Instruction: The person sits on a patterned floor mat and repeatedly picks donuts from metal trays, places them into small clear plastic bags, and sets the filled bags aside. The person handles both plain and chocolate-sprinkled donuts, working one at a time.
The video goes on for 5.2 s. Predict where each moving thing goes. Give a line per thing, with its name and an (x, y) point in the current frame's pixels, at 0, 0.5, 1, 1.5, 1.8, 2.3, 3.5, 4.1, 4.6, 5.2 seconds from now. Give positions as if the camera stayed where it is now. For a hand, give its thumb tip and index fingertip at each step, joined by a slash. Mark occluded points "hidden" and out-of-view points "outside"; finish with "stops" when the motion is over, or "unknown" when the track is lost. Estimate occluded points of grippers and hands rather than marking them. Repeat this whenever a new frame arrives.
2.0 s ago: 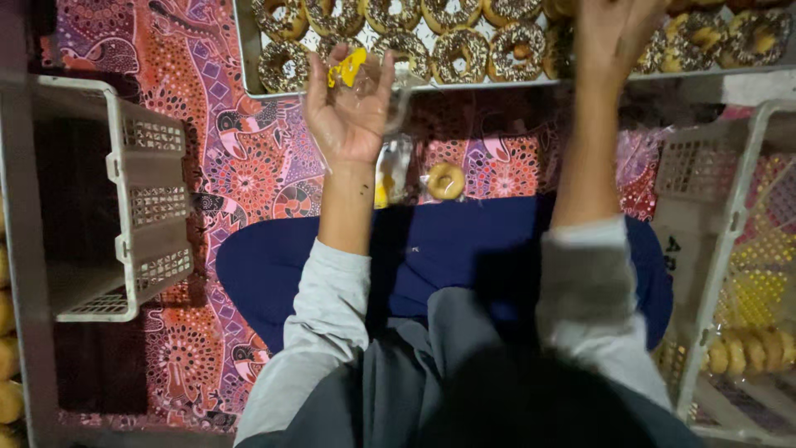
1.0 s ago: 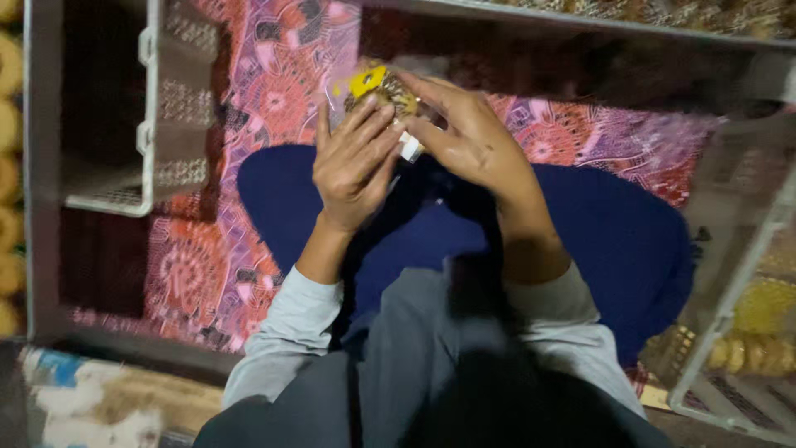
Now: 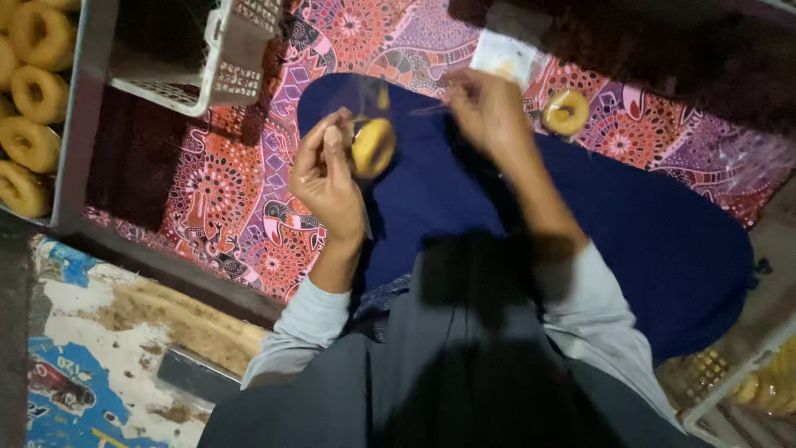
chocolate-sprinkled donut: (372, 147) (390, 155) (396, 111) (570, 89) hidden hidden (577, 97) stops
clear plastic bag with yellow logo: (371, 129) (384, 135) (395, 112) (570, 89) hidden hidden (575, 97) stops
chocolate-sprinkled donut: hidden hidden hidden hidden hidden hidden outside outside outside (361, 145)
clear plastic bag with yellow logo: hidden hidden hidden (511, 56) (523, 47) (531, 22) outside outside (457, 2) (361, 145)
left hand: (341, 123)/(343, 104) (350, 122)/(356, 118) (379, 122)/(373, 134) (497, 38)/(505, 10) (508, 49)/(508, 39) (509, 13)/(513, 0) outside (614, 2)/outside (484, 93)/(480, 46) (346, 119)/(351, 107)
right hand: (425, 96)/(419, 60) (400, 109)/(390, 112) (428, 126)/(426, 127) (604, 82)/(616, 71) (572, 37)/(605, 14) (571, 2)/outside outside outside (478, 42)/outside (364, 133)/(357, 111)

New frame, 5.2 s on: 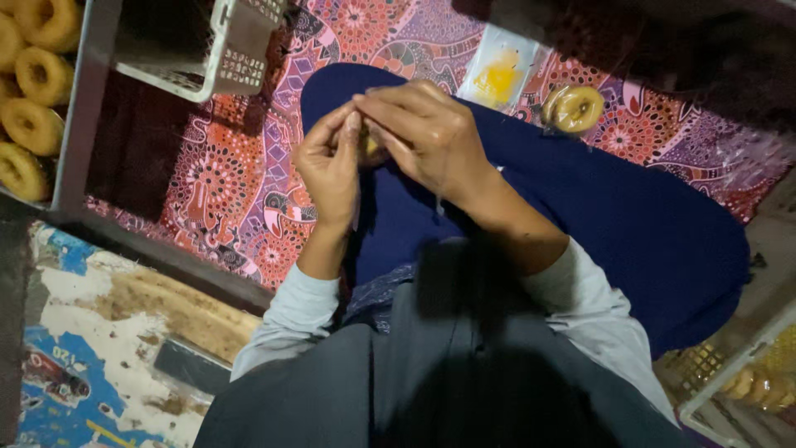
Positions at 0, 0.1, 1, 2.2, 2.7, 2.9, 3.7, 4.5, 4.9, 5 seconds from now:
bagged donut: (556, 109) (556, 109) (556, 109) hidden (659, 107) hidden hidden hidden hidden hidden
chocolate-sprinkled donut: (578, 108) (578, 108) (578, 108) hidden (621, 101) hidden hidden hidden hidden hidden
clear plastic bag with yellow logo: (576, 108) (576, 108) (576, 108) hidden (621, 101) hidden hidden hidden hidden hidden
chocolate-sprinkled donut: (371, 147) (372, 148) (380, 153) (591, 87) (624, 90) (670, 116) hidden hidden hidden hidden
clear plastic bag with yellow logo: (371, 147) (372, 145) (383, 133) (591, 87) (626, 88) (667, 115) hidden hidden hidden hidden
clear plastic bag with yellow logo: hidden hidden hidden hidden hidden (526, 40) (500, 30) (622, 5) outside outside
left hand: (356, 122)/(361, 110) (364, 125)/(368, 115) (339, 112)/(354, 111) (586, 78)/(573, 69) (583, 74)/(591, 63) (559, 41)/(562, 29) (498, 23)/(501, 13) (625, 3)/outside outside outside
right hand: (375, 135)/(369, 113) (373, 130)/(361, 98) (403, 120)/(387, 115) (607, 91)/(624, 80) (631, 95)/(634, 76) (688, 133)/(684, 108) (787, 306)/(791, 299) (668, 34)/outside (717, 4)/outside unknown

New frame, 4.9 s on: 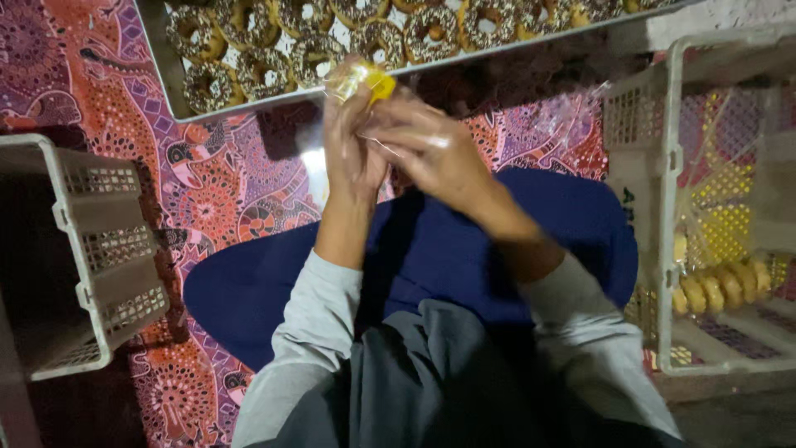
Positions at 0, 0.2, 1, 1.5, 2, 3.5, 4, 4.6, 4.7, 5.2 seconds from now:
chocolate-sprinkled donut: hidden hidden (363, 108) (340, 127) (274, 293) (268, 309) (269, 307) (271, 313) (278, 319) (277, 278)
clear plastic bag with yellow logo: (363, 90) (368, 76) (328, 87) (333, 128) (275, 284) (265, 302) (266, 294) (264, 297) (270, 303) (277, 278)
left hand: (361, 96)/(341, 65) (354, 67)/(325, 28) (262, 83)/(292, 43) (374, 179)/(365, 164) (247, 295)/(258, 289) (251, 298)/(255, 288) (232, 308)/(232, 296) (216, 314)/(237, 299) (233, 305)/(245, 298) (247, 306)/(251, 305)

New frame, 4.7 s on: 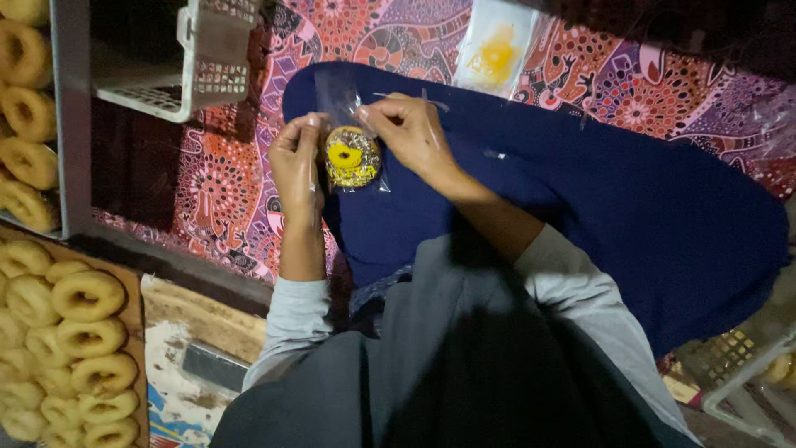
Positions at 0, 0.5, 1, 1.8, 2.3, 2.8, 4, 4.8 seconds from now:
chocolate-sprinkled donut: (352, 157) (376, 107) (583, 75) (590, 65) (594, 59) stops
clear plastic bag with yellow logo: (350, 134) (375, 108) (581, 74) (589, 67) (593, 62) stops
clear plastic bag with yellow logo: hidden hidden (514, 33) outside outside outside outside outside
left hand: (310, 116)/(323, 114) (335, 125)/(338, 127) (511, 6)/outside outside outside outside outside (511, 94)/(503, 40)
right hand: (366, 111)/(366, 109) (410, 114)/(409, 118) (611, 46)/(630, 25) (602, 6)/outside outside unknown

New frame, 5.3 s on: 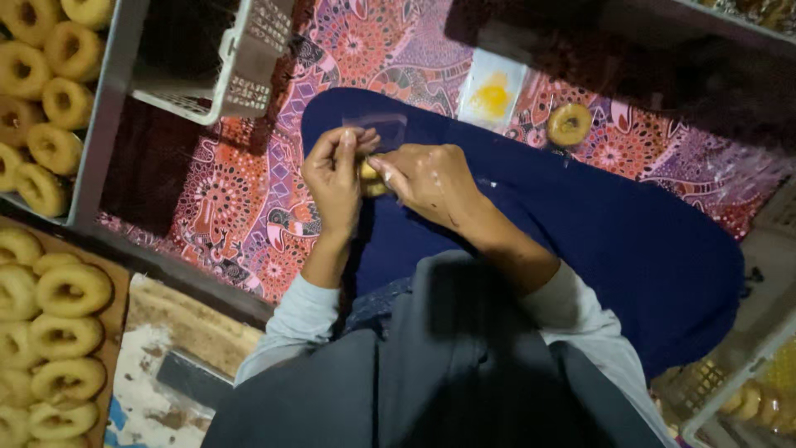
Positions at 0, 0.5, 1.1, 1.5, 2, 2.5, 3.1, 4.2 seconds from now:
chocolate-sprinkled donut: (372, 175) (363, 161) (386, 165) (389, 140) (361, 126) (559, 112) hidden (546, 128)
clear plastic bag with yellow logo: (374, 152) (366, 147) (380, 151) (385, 124) (358, 123) (556, 112) hidden (546, 131)
clear plastic bag with yellow logo: hidden hidden hidden hidden hidden (502, 83) (534, 41) outside
left hand: (348, 135)/(359, 131) (340, 137)/(343, 122) (344, 137)/(351, 140) (354, 124)/(361, 123) (328, 127)/(334, 134) (502, 79)/(506, 54) (532, 68)/(527, 24) outside
right hand: (379, 166)/(374, 155) (411, 102)/(413, 74) (398, 127)/(386, 132) (398, 103)/(394, 124) (386, 111)/(398, 120) (571, 97)/(582, 84) (548, 55)/(548, 47) outside

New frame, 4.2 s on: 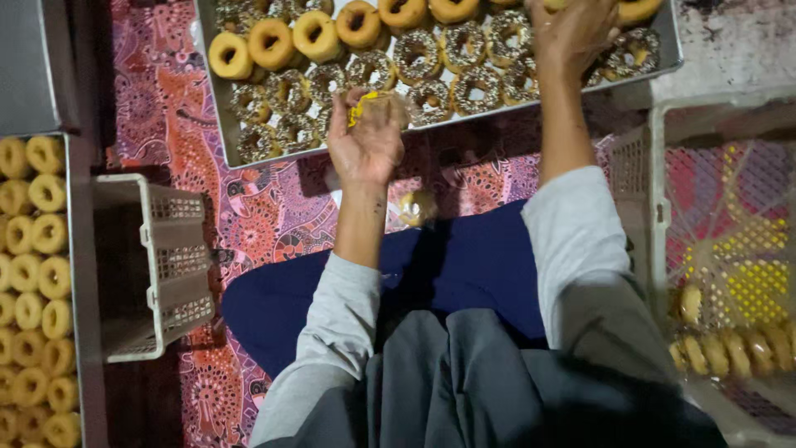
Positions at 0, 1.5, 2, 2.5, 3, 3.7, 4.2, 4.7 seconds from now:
chocolate-sprinkled donut: (417, 207) (417, 207) (417, 207) (417, 207) (417, 207) (430, 217) hidden hidden
chocolate-sprinkled donut: hidden (251, 346) (253, 342) (289, 343) (268, 338) (426, 203) (451, 209) (717, 314)
clear plastic bag with yellow logo: (376, 112) (250, 344) (247, 332) (276, 327) (258, 327) (426, 203) (451, 211) (717, 314)
clear plastic bag with yellow logo: hidden hidden hidden hidden hidden hidden (350, 203) (374, 188)
left hand: (332, 98)/(351, 100) (241, 333)/(242, 321) (236, 347)/(237, 334) (256, 343)/(261, 335) (242, 355)/(247, 359) (417, 206)/(409, 201) (377, 196)/(368, 180) (370, 188)/(364, 184)
right hand: outside (244, 346)/(221, 339) (302, 320)/(286, 302) (297, 321)/(299, 318) (282, 318)/(289, 314) (430, 198)/(440, 182) (483, 213)/(481, 196) (751, 315)/outside

